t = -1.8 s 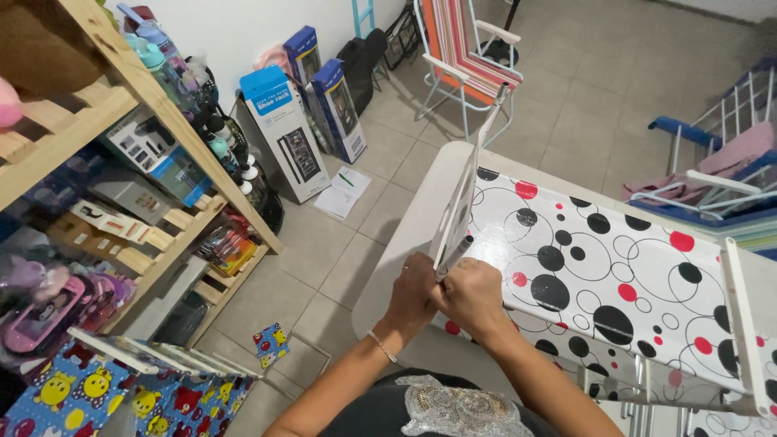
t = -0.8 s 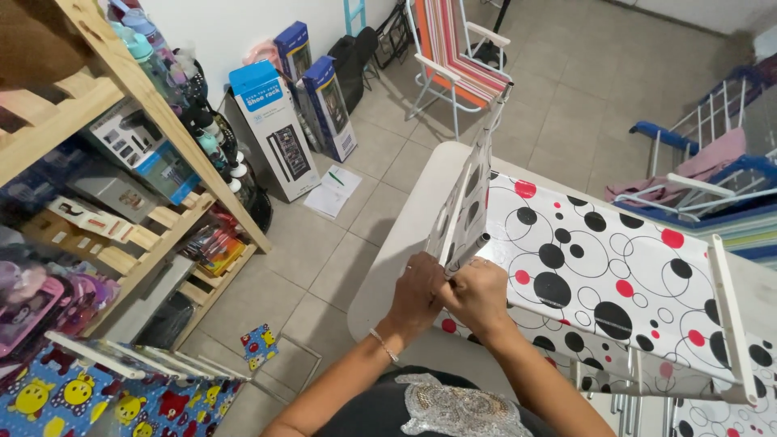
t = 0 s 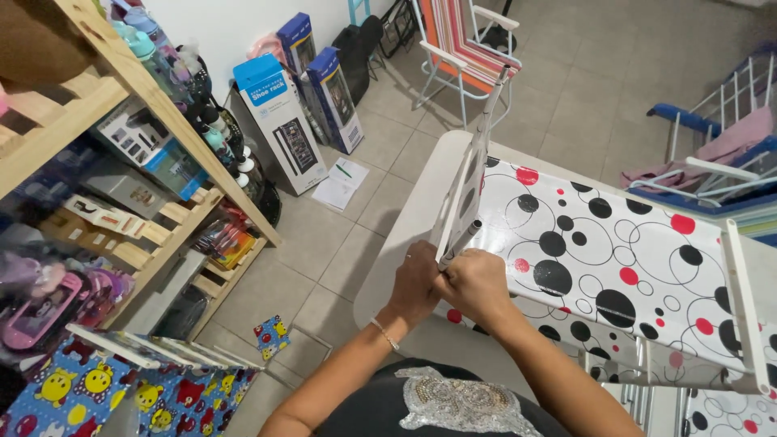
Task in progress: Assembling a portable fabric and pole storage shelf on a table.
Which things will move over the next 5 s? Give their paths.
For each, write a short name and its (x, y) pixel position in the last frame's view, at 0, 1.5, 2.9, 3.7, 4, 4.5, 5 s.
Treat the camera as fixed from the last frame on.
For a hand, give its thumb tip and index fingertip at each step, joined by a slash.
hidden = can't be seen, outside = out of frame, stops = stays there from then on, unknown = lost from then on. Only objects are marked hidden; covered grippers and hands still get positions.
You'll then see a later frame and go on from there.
polka-dot fabric shelf unit: (603, 269) (603, 269) (587, 249) (604, 237) (601, 234) (597, 236) (596, 228)
polka-dot fabric panel: (467, 182) (461, 192) (571, 321) (628, 306) (627, 313) (628, 315) (633, 306)
short metal pole: (493, 100) (491, 112) (489, 236) (542, 248) (528, 254) (538, 256) (541, 271)
short metal pole: (461, 243) (452, 280) (659, 401) (748, 375) (761, 381) (756, 385) (736, 381)
left hand: (441, 279)/(439, 262) (469, 151)/(477, 155) (459, 252)/(474, 252) (497, 273)/(514, 282) (492, 276)/(502, 279) (496, 287)/(508, 287) (498, 285)/(507, 290)
right hand: (437, 270)/(461, 290) (493, 114)/(471, 124) (668, 417)/(660, 395) (695, 389)/(661, 375) (710, 409)/(684, 348) (686, 387)/(667, 375) (683, 370)/(669, 363)

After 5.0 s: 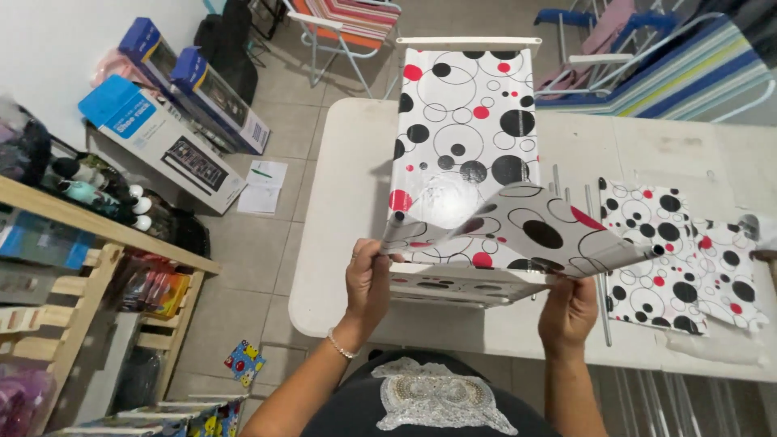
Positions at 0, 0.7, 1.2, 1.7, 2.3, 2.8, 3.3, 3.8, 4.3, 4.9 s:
polka-dot fabric shelf unit: (467, 164) (481, 174) stops
polka-dot fabric panel: (510, 231) (548, 235) (670, 260) (773, 251) (735, 251) outside outside (724, 247) (678, 217) (661, 276)
short metal pole: (392, 235) (411, 209) (551, 227) (663, 242) (645, 290) (632, 297) (531, 250) hidden hidden hidden
short metal pole: (619, 262) (678, 251) (768, 290) outside (733, 241) outside (774, 233) (659, 261) hidden hidden
left hand: (381, 256)/(396, 255) (396, 253)/(417, 240) (507, 278)/(530, 286) (644, 261)/(646, 286) (644, 302)/(631, 273) (626, 315)/(630, 305) (534, 283)/(530, 278) (696, 253)/(679, 218) (591, 208)/(590, 210) (613, 242)/(623, 234)
right hand: (569, 272)/(557, 269) (621, 285)/(595, 277) (698, 324)/(678, 314) outside/(763, 315) (758, 270)/(726, 282) outside outside/(768, 278) (707, 292)/(699, 301) (627, 293)/(618, 301) (639, 282)/(630, 283)

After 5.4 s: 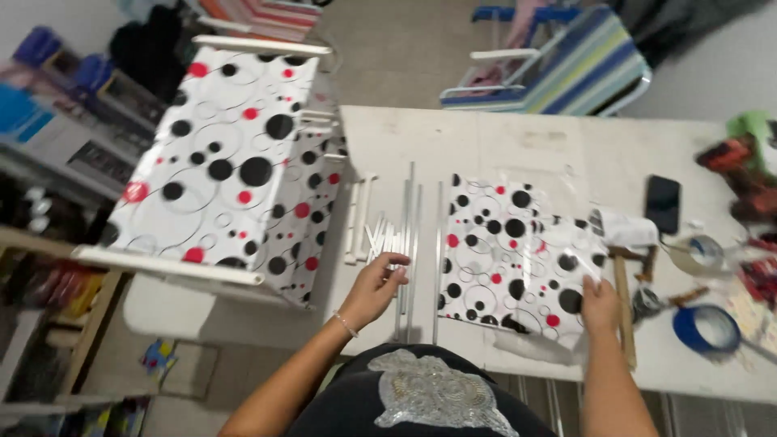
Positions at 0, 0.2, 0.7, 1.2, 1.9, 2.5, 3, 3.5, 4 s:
polka-dot fabric panel: (561, 269) (556, 274) (468, 261) stops
left hand: (401, 270)/(408, 259) (363, 284)/(371, 274) (227, 311)/(241, 314) (220, 314)/(225, 296) (277, 302)/(268, 286) (223, 267)/(240, 221) (139, 273)/(139, 250) (104, 281)/(134, 259) (112, 291)/(143, 277)
right hand: (584, 275)/(591, 287) (575, 272)/(602, 272) (369, 258)/(358, 249) (285, 298)/(279, 286) (302, 300)/(313, 286) (315, 322)/(324, 279) (102, 272)/(111, 242) (95, 283)/(116, 263) (91, 293)/(121, 280)

